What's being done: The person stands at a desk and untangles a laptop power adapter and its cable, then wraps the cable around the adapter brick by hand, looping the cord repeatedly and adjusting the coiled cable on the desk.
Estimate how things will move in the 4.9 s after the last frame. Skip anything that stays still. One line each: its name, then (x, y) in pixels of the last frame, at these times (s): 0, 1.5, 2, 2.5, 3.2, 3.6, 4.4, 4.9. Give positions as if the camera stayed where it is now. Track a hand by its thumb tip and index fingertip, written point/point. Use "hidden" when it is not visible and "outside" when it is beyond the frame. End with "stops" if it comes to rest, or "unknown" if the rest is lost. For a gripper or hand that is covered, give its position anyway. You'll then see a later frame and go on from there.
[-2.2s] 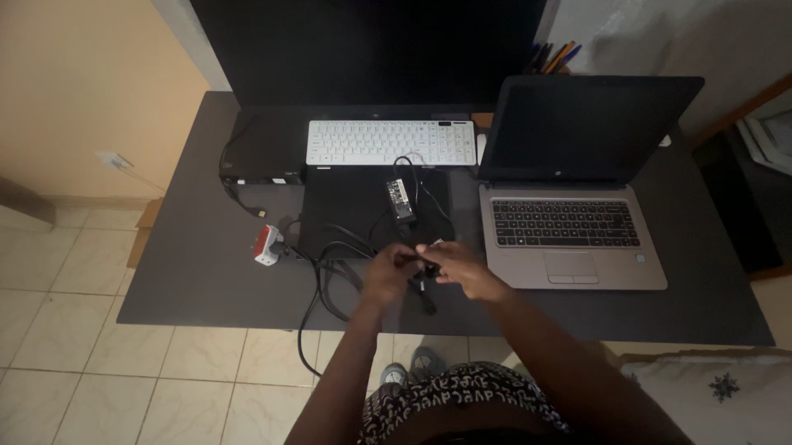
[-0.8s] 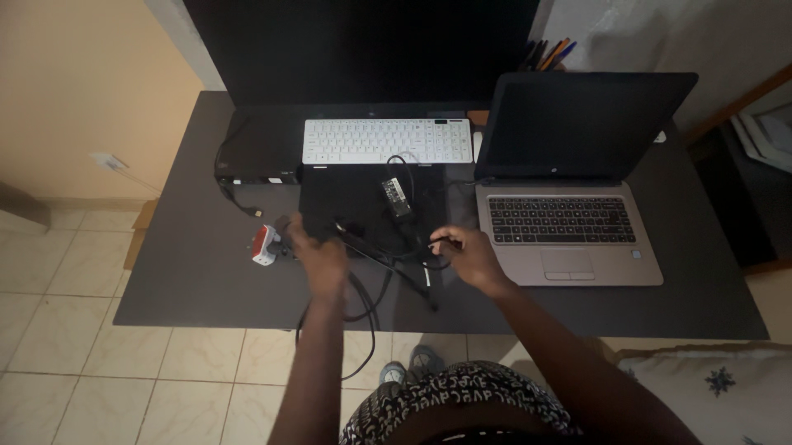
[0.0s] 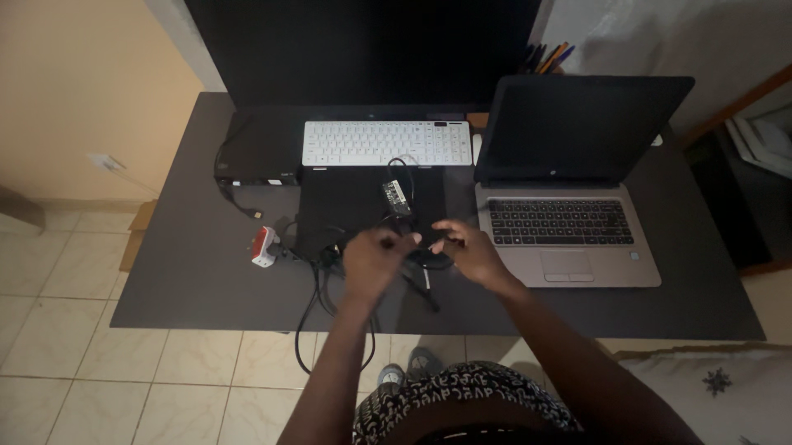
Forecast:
black laptop power adapter with cable and plug: (396, 198) (398, 202) (397, 195) (404, 206) (406, 197) (411, 192) (351, 213) (365, 194)
left hand: (416, 238)/(402, 250) (308, 184)/(324, 200) (388, 202)/(392, 208) (400, 205)/(404, 189) (386, 228)/(394, 221) (406, 200)/(428, 202) (312, 163)/(316, 154) (356, 144)/(352, 115)
right hand: (439, 244)/(434, 225) (445, 251)/(459, 224) (420, 237)/(428, 188) (464, 177)/(454, 185) (555, 65)/(513, 109) (571, 65)/(554, 134) (578, 88)/(574, 144) (512, 166)/(508, 181)

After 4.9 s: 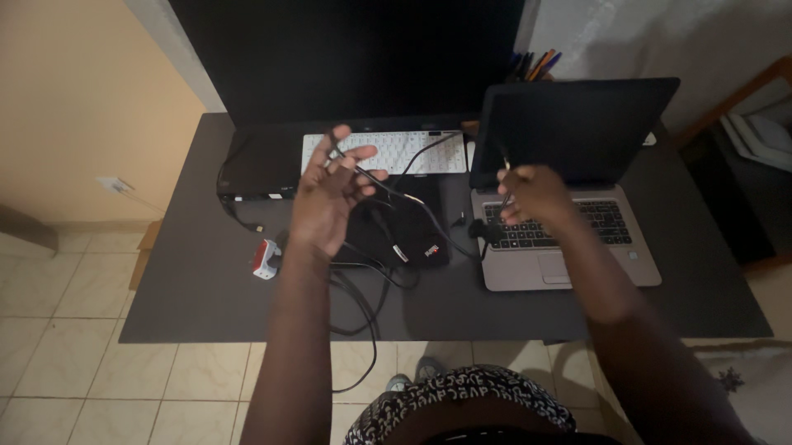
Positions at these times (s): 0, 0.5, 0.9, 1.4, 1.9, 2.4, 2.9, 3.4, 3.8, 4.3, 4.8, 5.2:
black laptop power adapter with cable and plug: (361, 205) (352, 195) (355, 195) (356, 194) (356, 195) (358, 202) (367, 211) (377, 216) (372, 218) (347, 208) (347, 215) (354, 204)
left hand: (350, 157)/(346, 130) (407, 221)/(405, 212) (437, 275)/(442, 273) (383, 273)/(388, 271) (371, 257)/(368, 250) (410, 276)/(410, 259) (421, 288)/(421, 283) (388, 248)/(401, 241) (386, 239)/(396, 240) (387, 238)/(366, 229) (397, 236)/(378, 208) (394, 230)/(373, 216)
right hand: (504, 174)/(501, 189) (446, 204)/(441, 202) (400, 254)/(399, 243) (427, 232)/(424, 230) (430, 283)/(427, 282) (420, 257)/(417, 262) (421, 240)/(409, 234) (430, 217)/(417, 217) (447, 223)/(435, 220) (435, 233)/(454, 232) (435, 256)/(435, 256) (433, 269)/(429, 269)

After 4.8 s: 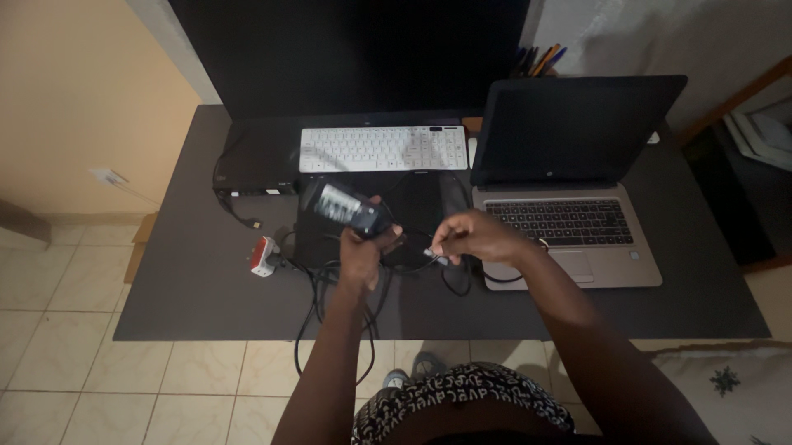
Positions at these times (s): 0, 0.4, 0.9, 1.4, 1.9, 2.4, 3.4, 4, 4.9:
black laptop power adapter with cable and plug: (348, 209) (354, 198) (355, 194) (310, 188) (305, 179) (334, 168) (304, 201) (309, 183) (335, 193)
left hand: (398, 231)/(379, 202) (395, 225)/(374, 210) (393, 216)/(357, 197) (361, 196)/(336, 193) (300, 192)/(320, 194) (329, 183)/(339, 189) (343, 197)/(332, 186) (321, 191)/(318, 179) (376, 199)/(335, 185)
right hand: (437, 251)/(437, 251) (435, 264)/(431, 264) (423, 281)/(419, 280) (422, 267)/(419, 272) (425, 253)/(433, 269) (423, 260)/(419, 251) (417, 251)/(411, 243) (421, 263)/(409, 257) (402, 279)/(394, 251)

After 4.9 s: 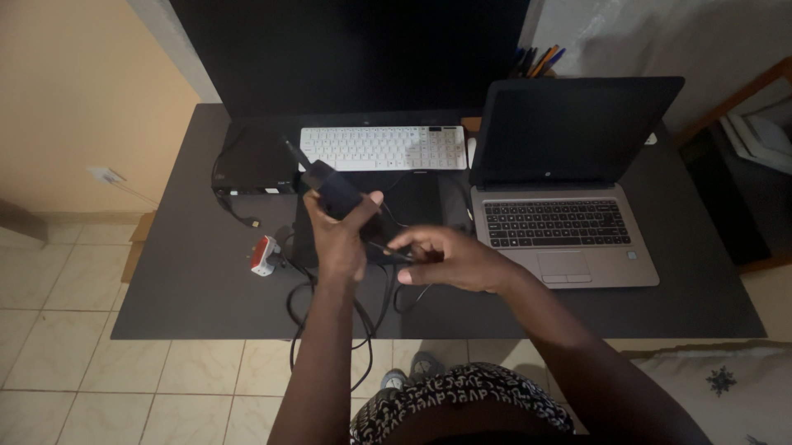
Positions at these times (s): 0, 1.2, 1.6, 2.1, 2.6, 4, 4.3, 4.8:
black laptop power adapter with cable and plug: (335, 192) (364, 173) (365, 168) (387, 153) (389, 158) (392, 157) (387, 153) (387, 167)
left hand: (376, 199)/(335, 184) (389, 187)/(359, 160) (387, 187)/(344, 146) (373, 185)/(368, 137) (366, 182)/(386, 137) (374, 185)/(387, 137) (324, 186)/(328, 147) (336, 211)/(319, 198)
right hand: (402, 279)/(393, 251) (485, 167)/(474, 166) (455, 219)/(456, 207) (412, 227)/(407, 216) (416, 213)/(410, 204) (457, 140)/(440, 163) (479, 129)/(459, 152) (469, 148)/(453, 168)

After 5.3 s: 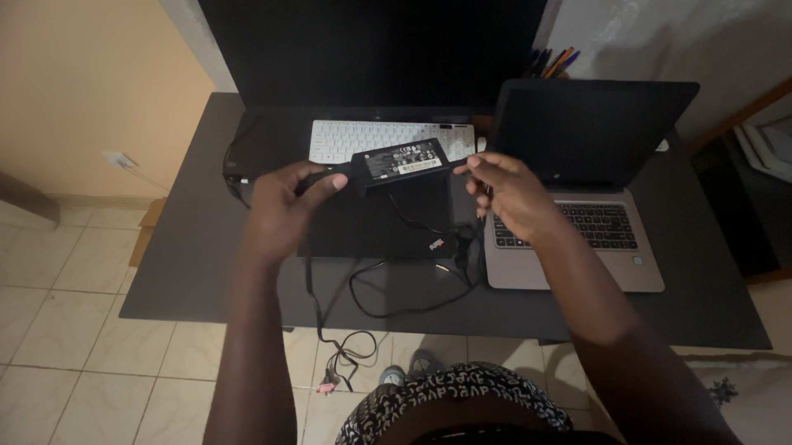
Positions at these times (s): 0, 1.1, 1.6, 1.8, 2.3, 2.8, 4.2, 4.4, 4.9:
black laptop power adapter with cable and plug: (401, 163) (429, 185) (440, 199) (428, 207) (460, 197) (500, 174) (380, 251) (395, 226) (439, 172)
left hand: (342, 179)/(337, 175) (365, 196)/(354, 187) (403, 198)/(391, 191) (417, 201)/(407, 193) (335, 193)/(312, 210) (258, 212)/(242, 233) (365, 111)/(356, 79) (352, 171)/(335, 135) (349, 253)/(346, 260)
right hand: (471, 158)/(458, 176) (438, 215)/(433, 160) (418, 229)/(424, 186) (406, 212)/(404, 189) (418, 176)/(418, 170) (494, 109)/(490, 101) (331, 185)/(330, 200) (352, 144)/(344, 172) (448, 58)/(424, 85)

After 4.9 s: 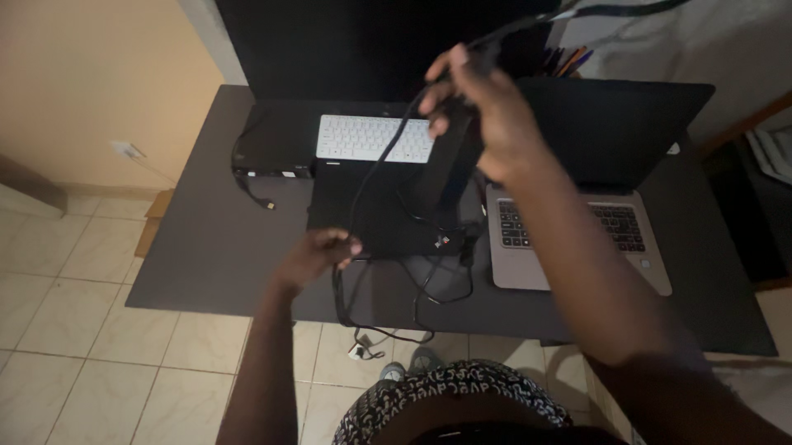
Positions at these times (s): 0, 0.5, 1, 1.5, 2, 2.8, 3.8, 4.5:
black laptop power adapter with cable and plug: (450, 167) (489, 166) (485, 225) (428, 275) (418, 278) (481, 202) (423, 284) (445, 252)
left hand: (357, 247)/(354, 253) (319, 257)/(320, 268) (304, 202)/(308, 215) (358, 151)/(375, 155) (372, 158)/(370, 152) (346, 258)/(347, 277) (408, 121)/(415, 144) (368, 270)/(377, 273)
right hand: (464, 51)/(438, 78) (505, 66)/(483, 89) (429, 171)/(431, 141) (364, 232)/(358, 217) (369, 223)/(359, 225) (474, 100)/(454, 125) (354, 252)/(353, 254) (411, 177)/(394, 184)

